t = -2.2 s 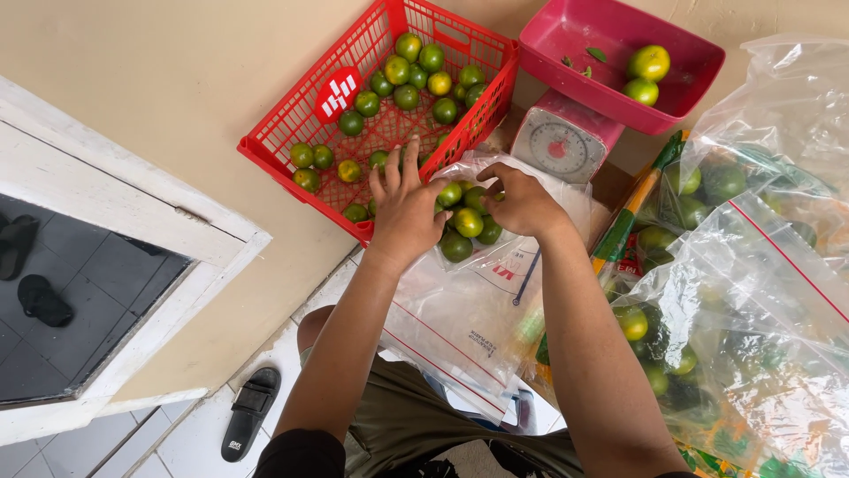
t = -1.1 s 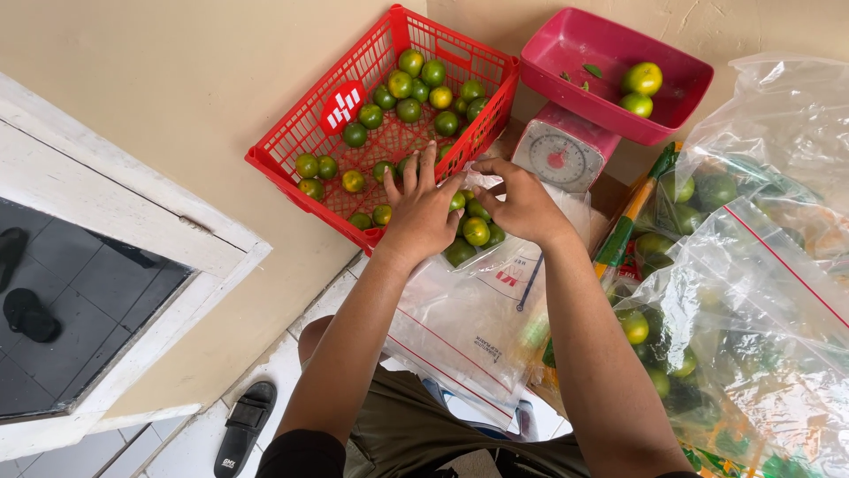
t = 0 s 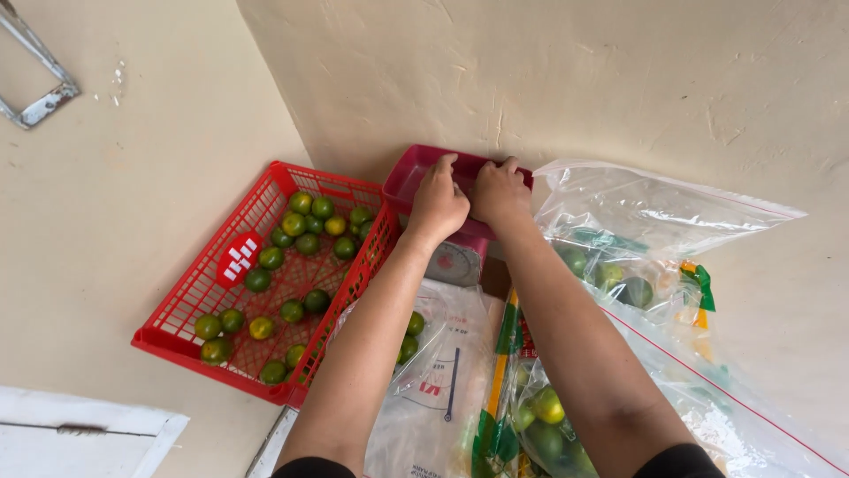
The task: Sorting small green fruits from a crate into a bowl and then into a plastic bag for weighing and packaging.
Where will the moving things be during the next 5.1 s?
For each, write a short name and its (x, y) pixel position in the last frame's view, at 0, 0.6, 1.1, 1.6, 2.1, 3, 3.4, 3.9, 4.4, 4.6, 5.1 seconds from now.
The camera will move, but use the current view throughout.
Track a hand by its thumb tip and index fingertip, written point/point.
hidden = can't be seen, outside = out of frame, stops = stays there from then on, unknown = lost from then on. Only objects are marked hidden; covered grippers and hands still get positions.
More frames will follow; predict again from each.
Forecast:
clear zip bag of green citrus: (411, 339) (411, 339) (411, 339) (411, 339) (411, 339) (411, 339) (411, 339) (411, 339) (392, 339) (394, 337) (384, 337)
yellow-green citrus fruit: hidden (460, 179) (388, 235) (343, 290) (341, 295) (357, 304) (374, 308) (368, 331) stops
left hand: (452, 189)/(455, 156) (440, 177)/(435, 148) (385, 232)/(385, 213) (328, 291)/(333, 265) (335, 313)/(326, 282) (349, 323)/(343, 290) (348, 324)/(343, 298) (338, 338)/(360, 325) (338, 340)/(359, 325) (332, 343)/(362, 334) (332, 338)/(362, 323)
right hand: (484, 193)/(492, 177) (453, 196)/(466, 172) (386, 219)/(375, 214) (343, 293)/(345, 268) (343, 304)/(346, 277) (352, 309)/(359, 283) (365, 308)/(374, 288) (376, 336)/(369, 316) (384, 337)/(373, 315) (400, 324)/(388, 309) (381, 305)/(373, 293)

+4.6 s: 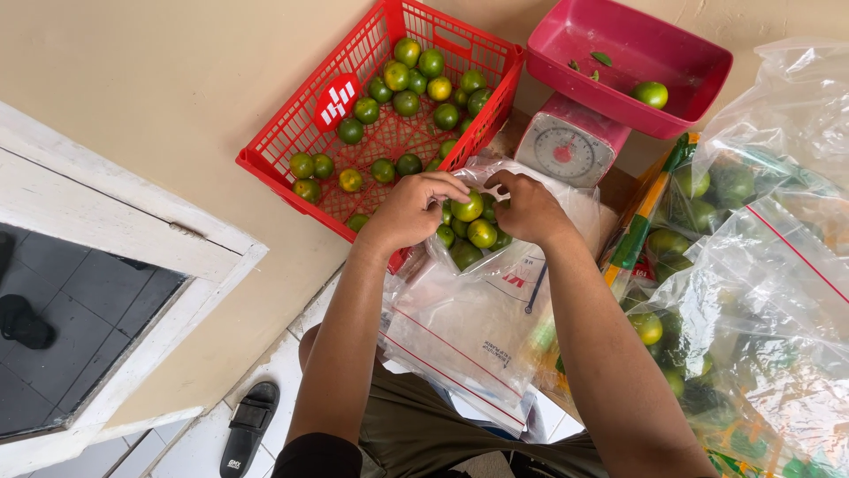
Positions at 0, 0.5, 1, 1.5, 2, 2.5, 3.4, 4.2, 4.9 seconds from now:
clear zip bag of green citrus: (474, 223) (470, 219) (493, 226) (493, 226) (493, 226) (493, 226) (476, 215) stops
green citrus fruit: (650, 94) (650, 94) (652, 74) (655, 49) (659, 18) (561, 87) (502, 205) hidden hidden
left hand: (435, 204)/(469, 203) (435, 201)/(470, 191) (563, 90)/(592, 69) (655, 55)/(627, 78) (629, 4)/outside (553, 89)/(560, 49) (473, 235)/(470, 225) (461, 240)/(432, 223) (448, 231)/(423, 218)
right hand: (497, 207)/(486, 189) (490, 180)/(483, 165) (606, 82)/(604, 57) (644, 102)/(636, 84) (633, 17)/outside (573, 68)/(565, 50) (502, 202)/(506, 185) (538, 204)/(544, 205) (537, 213)/(549, 208)

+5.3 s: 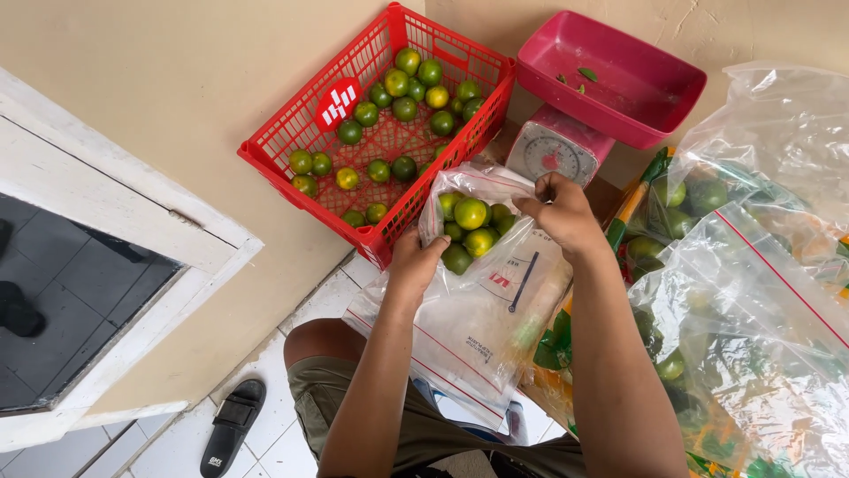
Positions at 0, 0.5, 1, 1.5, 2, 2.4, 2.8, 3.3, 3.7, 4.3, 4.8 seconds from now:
clear zip bag of green citrus: (475, 223) (498, 192) (493, 209) (487, 207) (482, 212) (494, 225) (483, 212) (476, 190) (474, 190) (479, 209) (479, 212)
left hand: (451, 240)/(438, 221) (441, 170)/(433, 167) (429, 157)/(428, 160) (409, 167)/(409, 163) (386, 175)/(383, 163) (428, 203)/(435, 205) (396, 197)/(394, 185) (376, 144)/(370, 149) (335, 147)/(318, 144) (363, 192)/(363, 211) (328, 174)/(333, 180)
right hand: (523, 201)/(535, 199) (584, 146)/(599, 133) (571, 155)/(567, 171) (562, 151)/(569, 148) (605, 157)/(604, 138) (541, 178)/(536, 186) (591, 122)/(594, 124) (617, 75)/(620, 107) (628, 95)/(631, 90) (615, 114)/(640, 133) (627, 88)/(657, 121)

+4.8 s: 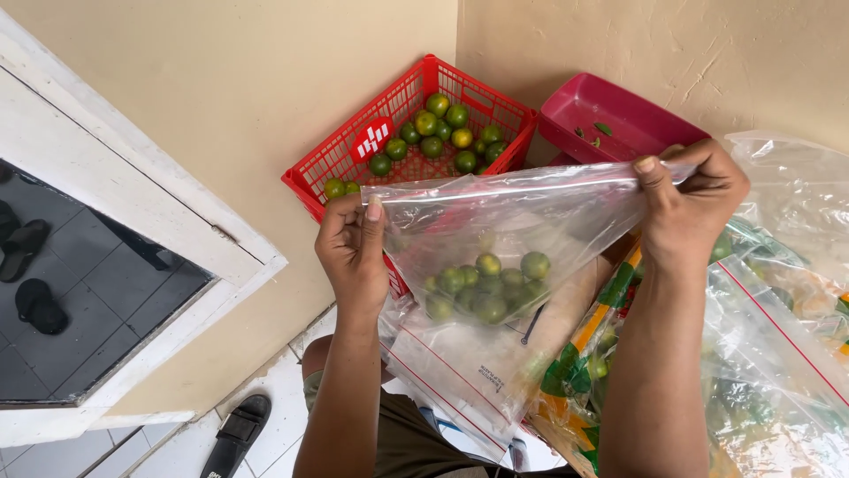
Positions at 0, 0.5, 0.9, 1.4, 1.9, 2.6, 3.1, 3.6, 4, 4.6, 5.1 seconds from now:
clear zip bag of green citrus: (501, 246) (499, 241) (492, 255) (484, 275) (483, 279) (485, 274) (491, 273) (483, 280) stops
left hand: (376, 205)/(378, 210) (375, 210)/(377, 214) (417, 219)/(393, 203) (416, 239)/(405, 237) (418, 236)/(400, 225) (434, 252)/(429, 247) (449, 259)/(436, 250) (438, 255)/(430, 256) (434, 245)/(433, 252) (443, 261)/(431, 260) (447, 260)/(434, 256)
right hand: (638, 148)/(664, 177) (643, 165)/(649, 186) (479, 214)/(490, 168) (435, 233)/(441, 234) (446, 229)/(444, 235) (445, 252)/(453, 250) (469, 252)/(467, 250) (462, 260)/(468, 256) (477, 257)/(471, 254) (456, 259)/(452, 256) (467, 254)/(464, 254)

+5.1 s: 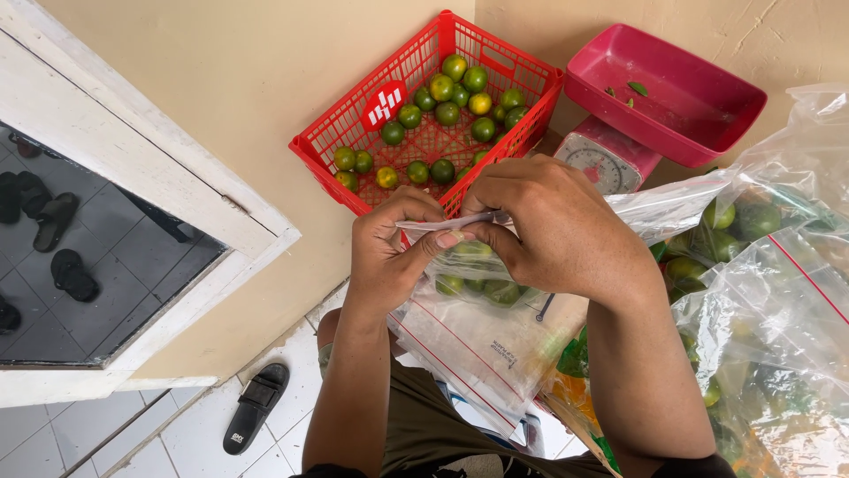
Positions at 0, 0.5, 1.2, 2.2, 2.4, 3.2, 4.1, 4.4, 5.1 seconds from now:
clear zip bag of green citrus: (499, 256) (499, 254) (481, 260) stops
left hand: (456, 233)/(443, 229) (448, 224)/(433, 221) (405, 224)/(420, 235) (431, 220)/(435, 234) (408, 225)/(423, 238) (423, 229)/(441, 236) (458, 232)/(451, 234) (421, 238)/(440, 239) (442, 238)/(451, 237)
right hand: (479, 227)/(476, 227) (479, 222)/(477, 224) (473, 232)/(471, 230) (471, 234)/(460, 234) (481, 234)/(483, 228) (471, 236)/(479, 238) (497, 230)/(495, 234) (487, 240)/(488, 239) (511, 234)/(505, 241)

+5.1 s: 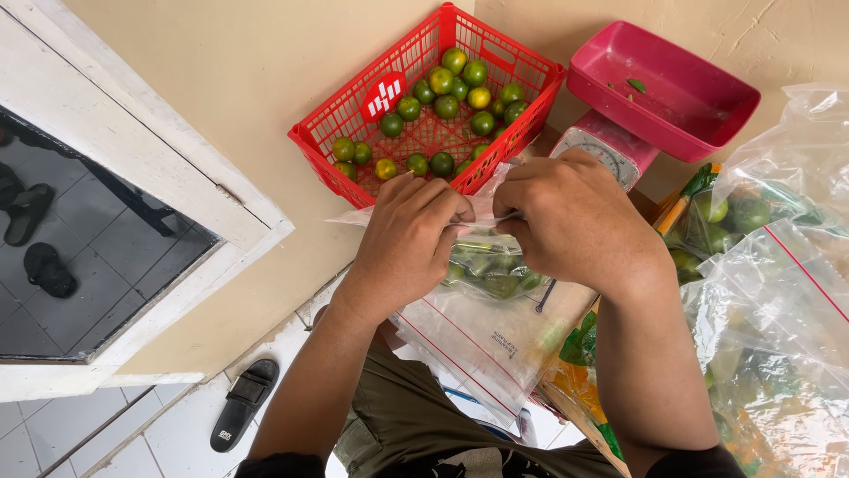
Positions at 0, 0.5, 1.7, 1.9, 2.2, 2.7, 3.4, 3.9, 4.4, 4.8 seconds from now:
clear zip bag of green citrus: (491, 252) (493, 250) (508, 249) (508, 245) (510, 245) (509, 248) (507, 247) (501, 249) (498, 245) (502, 227)
left hand: (451, 225)/(461, 224) (448, 224)/(463, 217) (493, 217)/(495, 215) (486, 215)/(479, 217) (495, 214)/(489, 218) (502, 212)/(487, 216) (464, 216)/(463, 214) (450, 206)/(468, 207) (411, 210)/(420, 209) (390, 203)/(382, 205)
right hand: (520, 221)/(514, 229) (512, 218)/(505, 208) (515, 216)/(518, 218) (521, 210)/(541, 206) (531, 216)/(506, 214) (533, 203)/(524, 208) (563, 194)/(543, 201) (509, 211)/(501, 209) (554, 192)/(551, 194) (607, 164)/(625, 159)

